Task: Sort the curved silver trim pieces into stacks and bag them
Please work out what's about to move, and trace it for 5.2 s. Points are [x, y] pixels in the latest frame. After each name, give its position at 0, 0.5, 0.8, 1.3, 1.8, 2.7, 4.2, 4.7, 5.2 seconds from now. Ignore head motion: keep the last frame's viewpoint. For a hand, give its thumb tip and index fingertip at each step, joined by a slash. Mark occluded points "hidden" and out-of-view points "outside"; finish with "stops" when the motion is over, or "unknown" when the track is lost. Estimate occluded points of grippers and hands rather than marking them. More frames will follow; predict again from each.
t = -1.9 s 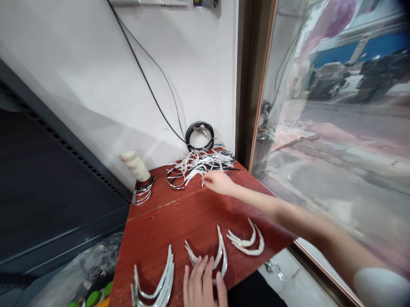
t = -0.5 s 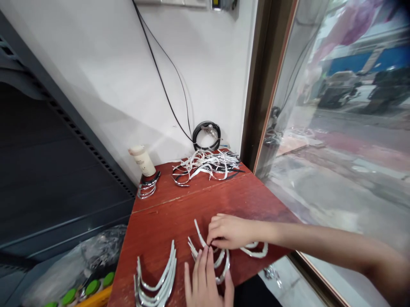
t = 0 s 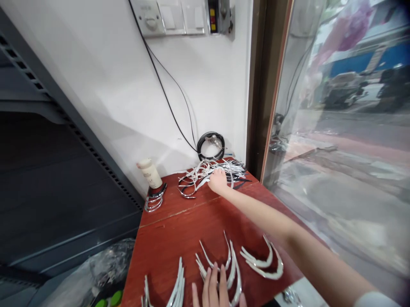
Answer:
curved silver trim piece: hidden [204, 204] [221, 235] [207, 240] [216, 262] [219, 273] hidden hidden hidden
right hand: [211, 180]/[211, 179] [212, 194]/[210, 194] [233, 224]/[225, 223] [211, 244]/[213, 245] [221, 267]/[218, 263] [216, 176]/[215, 175] [222, 260]/[221, 261] [221, 167]/[221, 167] [212, 204]/[208, 200]

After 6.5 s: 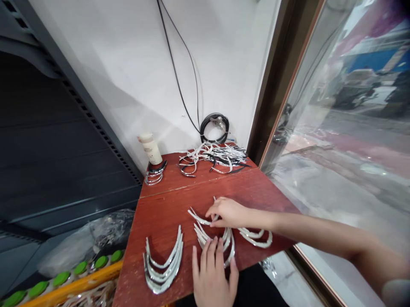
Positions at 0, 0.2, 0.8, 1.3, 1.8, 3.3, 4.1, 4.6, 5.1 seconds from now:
curved silver trim piece: hidden hidden [223, 171] [223, 171] [222, 171] [222, 195] [221, 194] [238, 202] [216, 185]
curved silver trim piece: hidden hidden hidden hidden hidden [237, 189] [240, 209] [240, 209] [215, 187]
right hand: [212, 228]/[208, 221] [210, 228]/[212, 225] [208, 233]/[208, 233] [218, 187]/[216, 184] [225, 172]/[224, 174] [245, 187]/[243, 191] [228, 192]/[226, 192] [249, 208]/[243, 203] [221, 190]/[220, 191]

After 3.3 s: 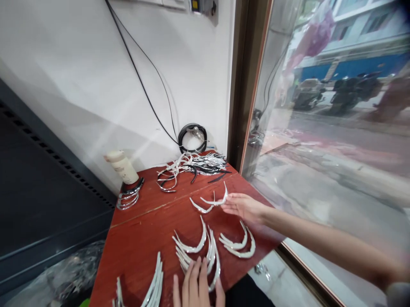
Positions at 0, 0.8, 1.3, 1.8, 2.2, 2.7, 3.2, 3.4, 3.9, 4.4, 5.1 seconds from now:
curved silver trim piece: [204, 211] [203, 210] [220, 216] [197, 200] [191, 238] [192, 240] [198, 250] [198, 250] [198, 250] [198, 250] hidden
curved silver trim piece: [218, 202] [223, 222] [223, 222] [196, 202] [191, 240] [192, 243] [198, 252] [198, 252] [198, 252] [198, 252] hidden
stack of curved silver trim pieces: [200, 263] [200, 263] [200, 263] [200, 263] [200, 263] [200, 263] [200, 263] [200, 263] [202, 274] stops
right hand: [226, 198]/[224, 202] [211, 205]/[209, 206] [232, 220]/[226, 214] [203, 204]/[203, 206] [196, 236]/[197, 235] [198, 239]/[199, 238] [202, 200]/[200, 199] [206, 200]/[201, 193] [219, 285]/[207, 266] [217, 279]/[206, 274] [218, 279]/[208, 270]

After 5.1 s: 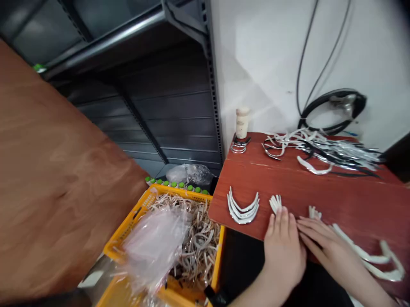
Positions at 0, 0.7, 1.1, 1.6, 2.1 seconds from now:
left hand: [306, 246]/[297, 219] [173, 219]/[166, 218] [167, 224]/[162, 224] [162, 229]/[156, 228] [176, 233]/[172, 234]

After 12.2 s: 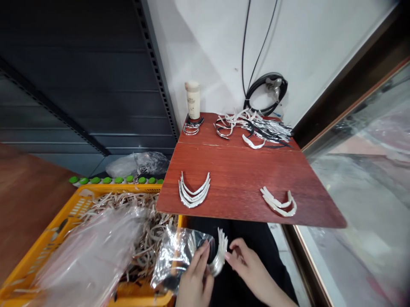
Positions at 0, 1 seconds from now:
stack of curved silver trim pieces: [215, 263] outside
small clear plastic bag: [180, 258] outside
left hand: [203, 271]/[209, 245] outside
right hand: [226, 254]/[228, 256] outside

